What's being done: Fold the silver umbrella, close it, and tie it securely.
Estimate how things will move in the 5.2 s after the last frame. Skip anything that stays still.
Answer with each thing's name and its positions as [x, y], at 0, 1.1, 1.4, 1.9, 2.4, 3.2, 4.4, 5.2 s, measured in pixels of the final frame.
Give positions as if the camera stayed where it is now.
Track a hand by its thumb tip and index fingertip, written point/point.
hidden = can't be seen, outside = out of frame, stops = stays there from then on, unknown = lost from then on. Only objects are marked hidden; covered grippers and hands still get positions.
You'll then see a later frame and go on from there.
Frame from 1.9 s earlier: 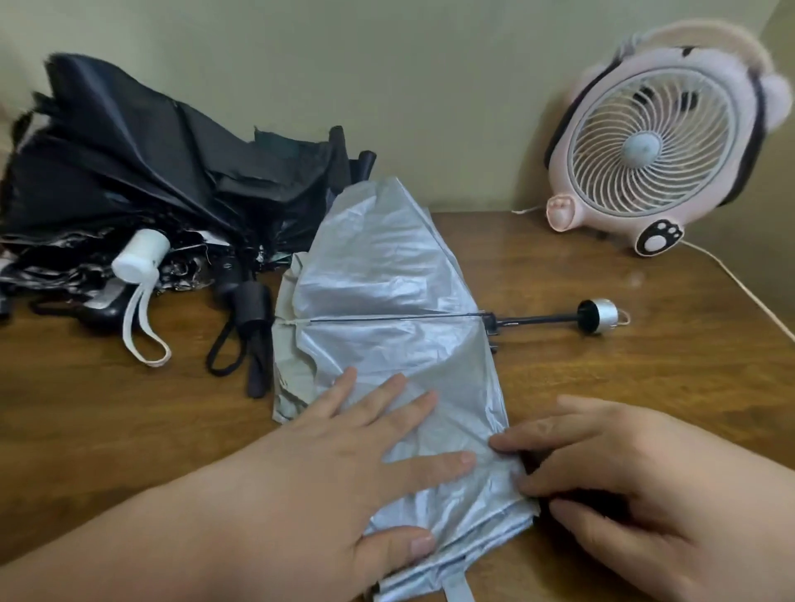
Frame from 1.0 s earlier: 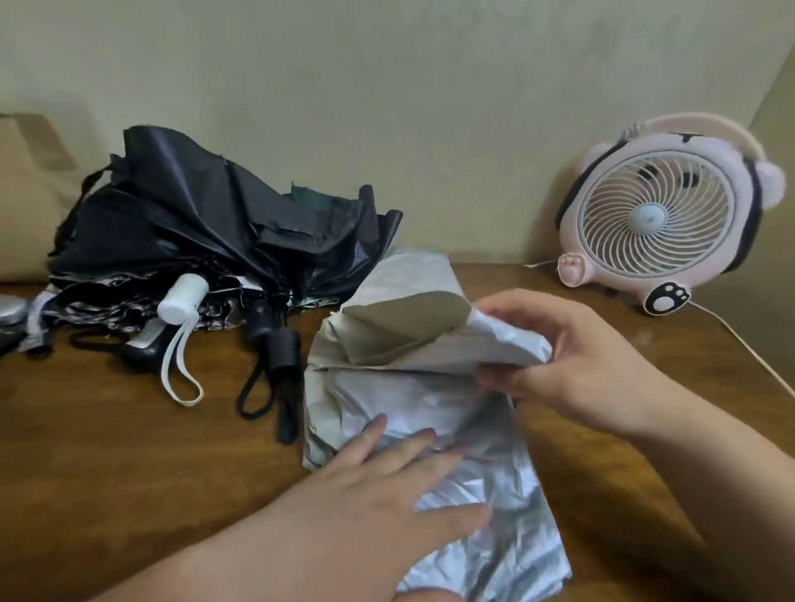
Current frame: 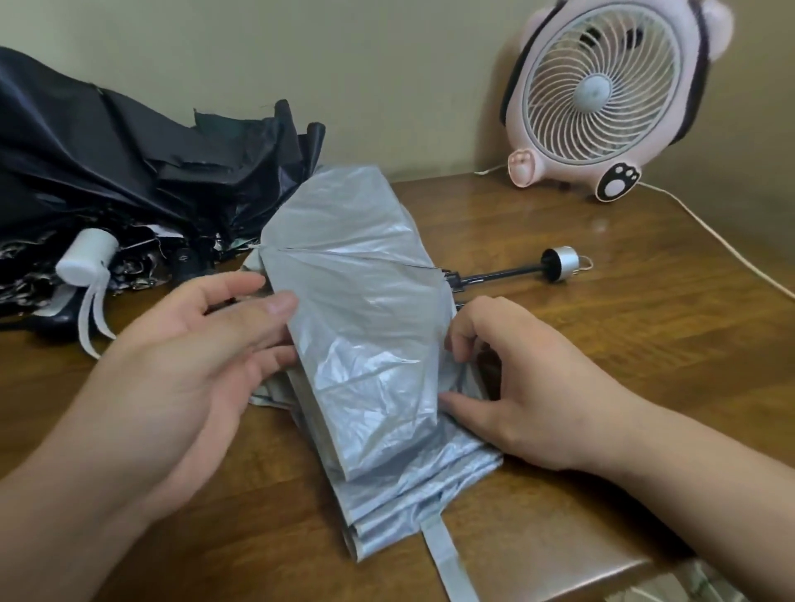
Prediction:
silver folding umbrella: [370, 329] [368, 323] [364, 324] [369, 324] [369, 326] [369, 326] [354, 327] [354, 330]
left hand: [297, 306]/[285, 277] [379, 360]/[411, 326] [352, 363]/[393, 333] [382, 388]/[419, 313] [399, 394]/[443, 351] [369, 364]/[341, 427] [420, 414]/[440, 422] [398, 408]/[340, 297]
right hand: [437, 403]/[461, 359] [445, 362]/[445, 352] [435, 384]/[444, 354] [484, 336]/[484, 340] [491, 364]/[486, 347] [452, 358]/[478, 403] [471, 472]/[434, 383] [396, 380]/[412, 279]

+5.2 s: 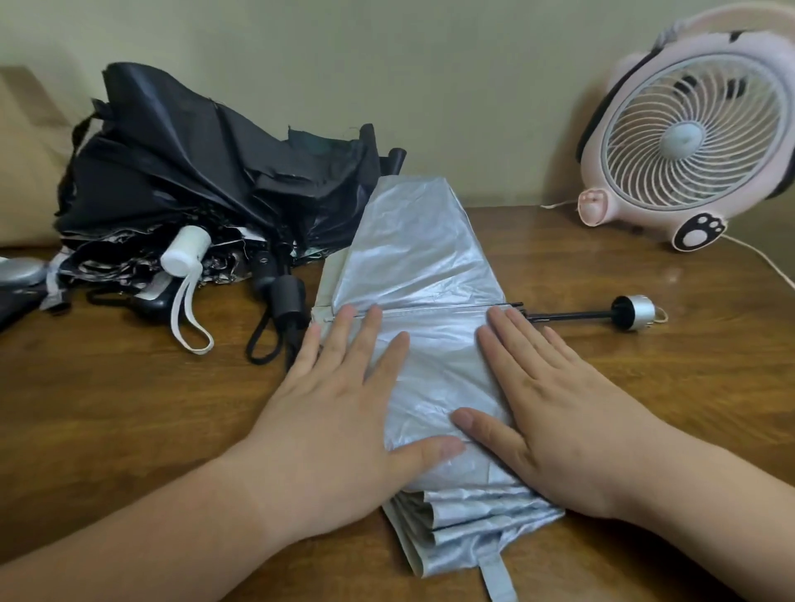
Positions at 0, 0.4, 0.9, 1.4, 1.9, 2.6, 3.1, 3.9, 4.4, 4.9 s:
silver folding umbrella: [422, 354] [423, 351] [426, 342] [432, 336] [474, 363] [467, 374] [479, 366] [476, 364] [480, 367] [460, 369]
left hand: [463, 440]/[410, 319] [406, 364]/[377, 299] [393, 270]/[352, 228] [457, 181]/[415, 192] [482, 257]/[451, 157] [437, 326]/[428, 305] [483, 372]/[510, 364] [472, 379]/[502, 376] [501, 416]/[492, 381] [487, 510]/[437, 489]
right hand: [461, 410]/[481, 311] [466, 355]/[471, 293] [472, 262]/[484, 231] [462, 256]/[484, 217] [523, 320]/[571, 277] [528, 544]/[495, 453] [522, 561]/[497, 474] [520, 564]/[498, 476] [542, 524]/[537, 478] [541, 440]/[507, 399]

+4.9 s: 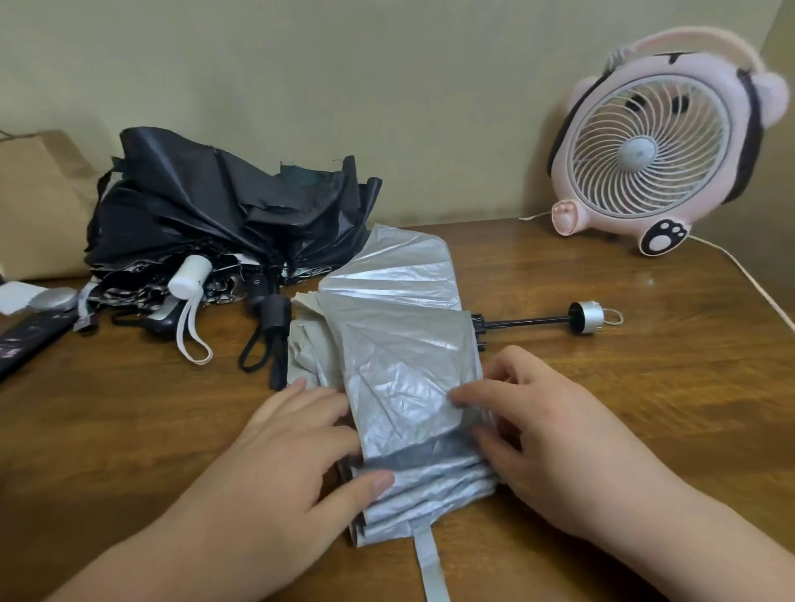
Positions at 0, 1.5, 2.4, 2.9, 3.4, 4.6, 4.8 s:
silver folding umbrella: [400, 370] [396, 358] [393, 365] [390, 367] [396, 364] [397, 344] [395, 342]
left hand: [400, 480]/[383, 472] [409, 435]/[372, 300] [433, 423]/[446, 361] [436, 435]/[426, 324] [429, 445]/[417, 340] [368, 295]/[331, 211] [380, 291]/[330, 192]
right hand: [473, 429]/[443, 394] [461, 416]/[440, 269] [441, 379]/[413, 318] [365, 373]/[358, 305] [408, 379]/[413, 323] [435, 286]/[453, 244] [437, 264]/[468, 204]

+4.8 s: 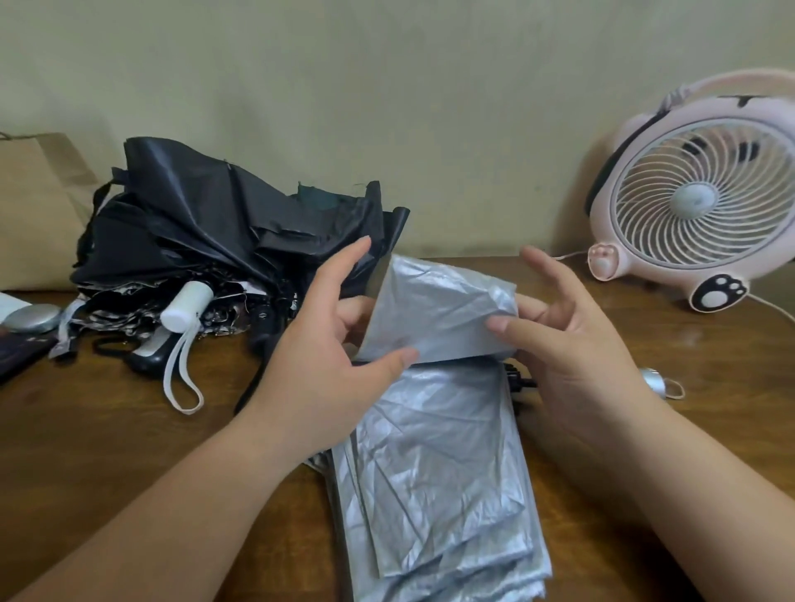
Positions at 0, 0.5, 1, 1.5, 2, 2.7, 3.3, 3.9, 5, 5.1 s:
silver folding umbrella: [429, 416] [436, 431] [440, 438] [442, 443] [441, 448] [427, 445] [433, 450] [438, 445] [432, 448] [433, 450]
left hand: [414, 351]/[365, 230] [442, 359]/[433, 292] [424, 325]/[416, 294] [435, 360]/[432, 332] [443, 415]/[434, 411] [493, 490]/[478, 376] [491, 480]/[474, 368] [492, 452]/[501, 381] [511, 490]/[472, 361] [507, 483]/[472, 358]
right hand: [486, 323]/[519, 251] [526, 356]/[497, 301] [527, 344]/[518, 290] [546, 349]/[526, 311] [496, 415]/[469, 398] [505, 434]/[502, 438] [506, 464]/[487, 437] [511, 479]/[521, 493] [494, 416]/[493, 332] [466, 403]/[472, 318]

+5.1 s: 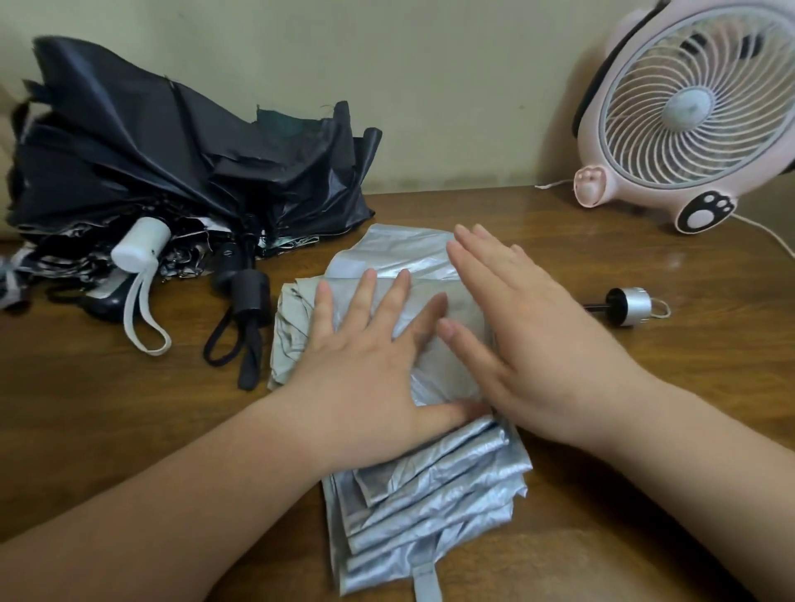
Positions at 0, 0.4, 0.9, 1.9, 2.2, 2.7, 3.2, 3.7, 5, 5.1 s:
silver folding umbrella: [410, 372] [398, 373] [394, 375] [412, 369] [412, 370] [407, 372] [408, 360] [404, 353] [413, 378] [414, 382]
left hand: [484, 398]/[450, 281] [484, 391]/[464, 273] [462, 413]/[437, 310] [433, 374]/[433, 288] [418, 338]/[431, 308] [424, 331]/[434, 252] [420, 356]/[457, 307] [417, 355]/[450, 315] [367, 331]/[386, 334] [365, 348]/[388, 347]
right hand: [441, 321]/[448, 236] [358, 262]/[393, 210] [383, 329]/[402, 258] [430, 309]/[437, 302] [429, 325]/[415, 283] [419, 346]/[426, 341] [437, 238]/[457, 228] [439, 203]/[440, 185] [455, 327]/[447, 308] [456, 333]/[446, 318]

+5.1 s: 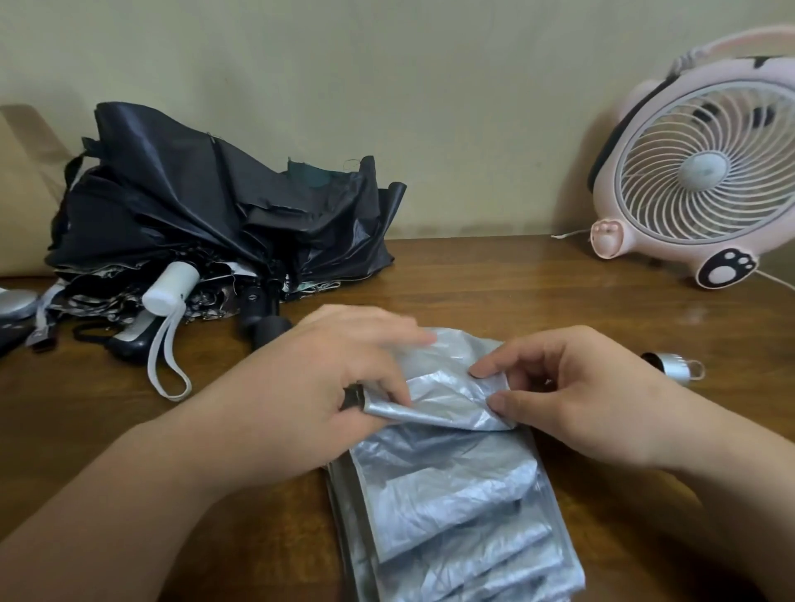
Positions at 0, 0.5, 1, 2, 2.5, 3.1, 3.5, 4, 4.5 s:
silver folding umbrella: [441, 447] [439, 451] [434, 436] [433, 474] [438, 479] [437, 479] [441, 480] [438, 488] [436, 501]
left hand: [391, 409]/[416, 409] [404, 373]/[413, 355] [399, 350]/[404, 315] [366, 387]/[378, 377] [436, 410]/[460, 337] [435, 449]/[440, 346] [450, 426]/[447, 354] [451, 432]/[495, 401] [483, 493]/[510, 411]
right hand: [483, 395]/[473, 378] [508, 353]/[480, 318] [498, 296]/[476, 297] [500, 407]/[470, 402] [465, 428]/[520, 460] [450, 397]/[451, 377] [462, 446]/[438, 381] [518, 424]/[534, 427] [521, 450]/[528, 444]

